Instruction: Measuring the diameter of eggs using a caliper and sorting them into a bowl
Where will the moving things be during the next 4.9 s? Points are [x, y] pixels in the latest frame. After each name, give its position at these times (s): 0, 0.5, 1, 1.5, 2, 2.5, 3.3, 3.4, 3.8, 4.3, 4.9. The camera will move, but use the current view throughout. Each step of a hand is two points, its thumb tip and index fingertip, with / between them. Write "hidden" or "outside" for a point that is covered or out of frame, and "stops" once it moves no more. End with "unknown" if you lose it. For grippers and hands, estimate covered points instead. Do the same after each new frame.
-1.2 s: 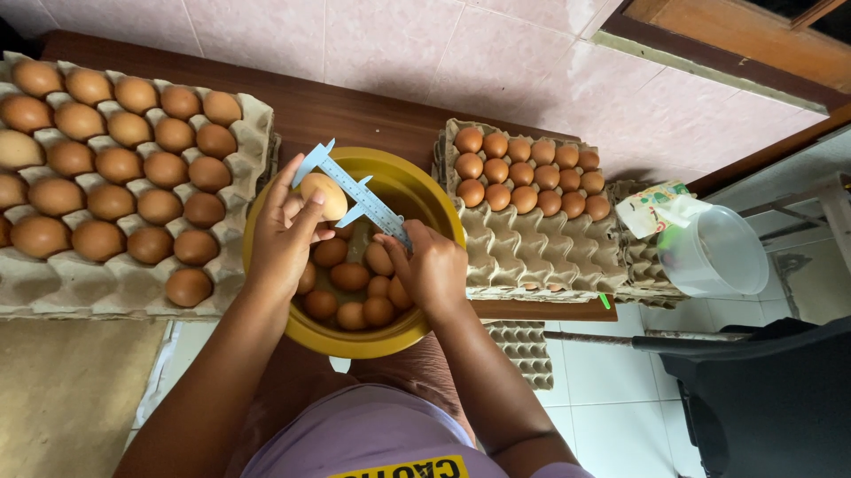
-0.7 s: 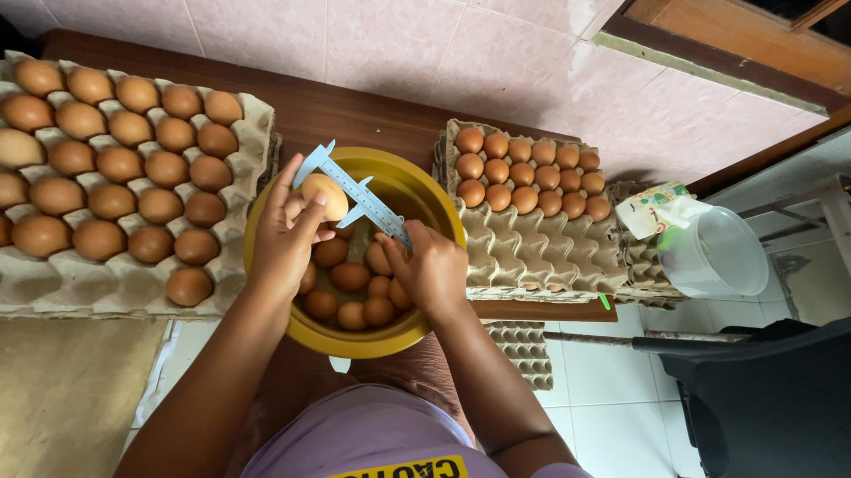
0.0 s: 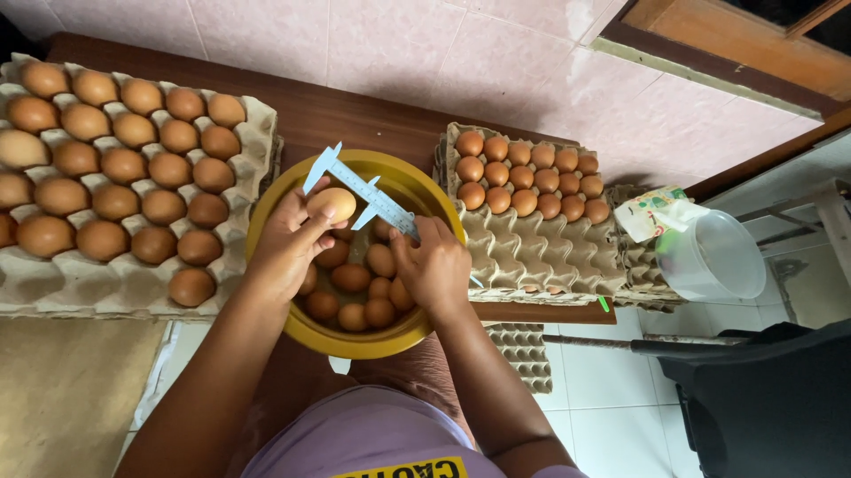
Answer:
left hand: [333, 209]/[326, 183] [323, 196]/[332, 190] [324, 201]/[333, 200] [320, 198]/[329, 186] [320, 203]/[328, 192] [323, 201]/[332, 191] [320, 200]/[332, 192] [321, 199]/[331, 193] [318, 200]/[330, 194] [321, 202]/[332, 195] [336, 213]/[334, 192]
right hand: [392, 234]/[413, 225] [387, 238]/[408, 230] [387, 238]/[415, 245] [391, 232]/[403, 211] [396, 229]/[408, 209] [390, 232]/[407, 218] [392, 233]/[411, 221] stops

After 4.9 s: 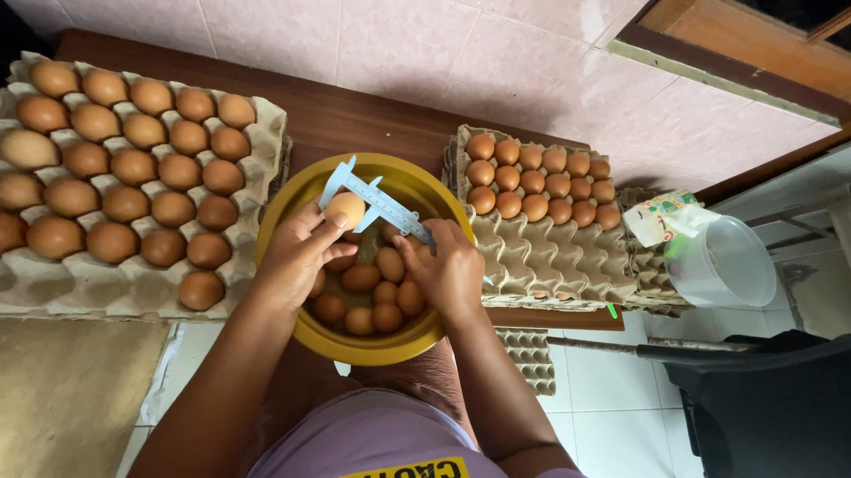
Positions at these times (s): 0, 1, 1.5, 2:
right hand: [398, 240]/[423, 227] [395, 243]/[413, 229] [393, 245]/[415, 235] [395, 246]/[415, 242]

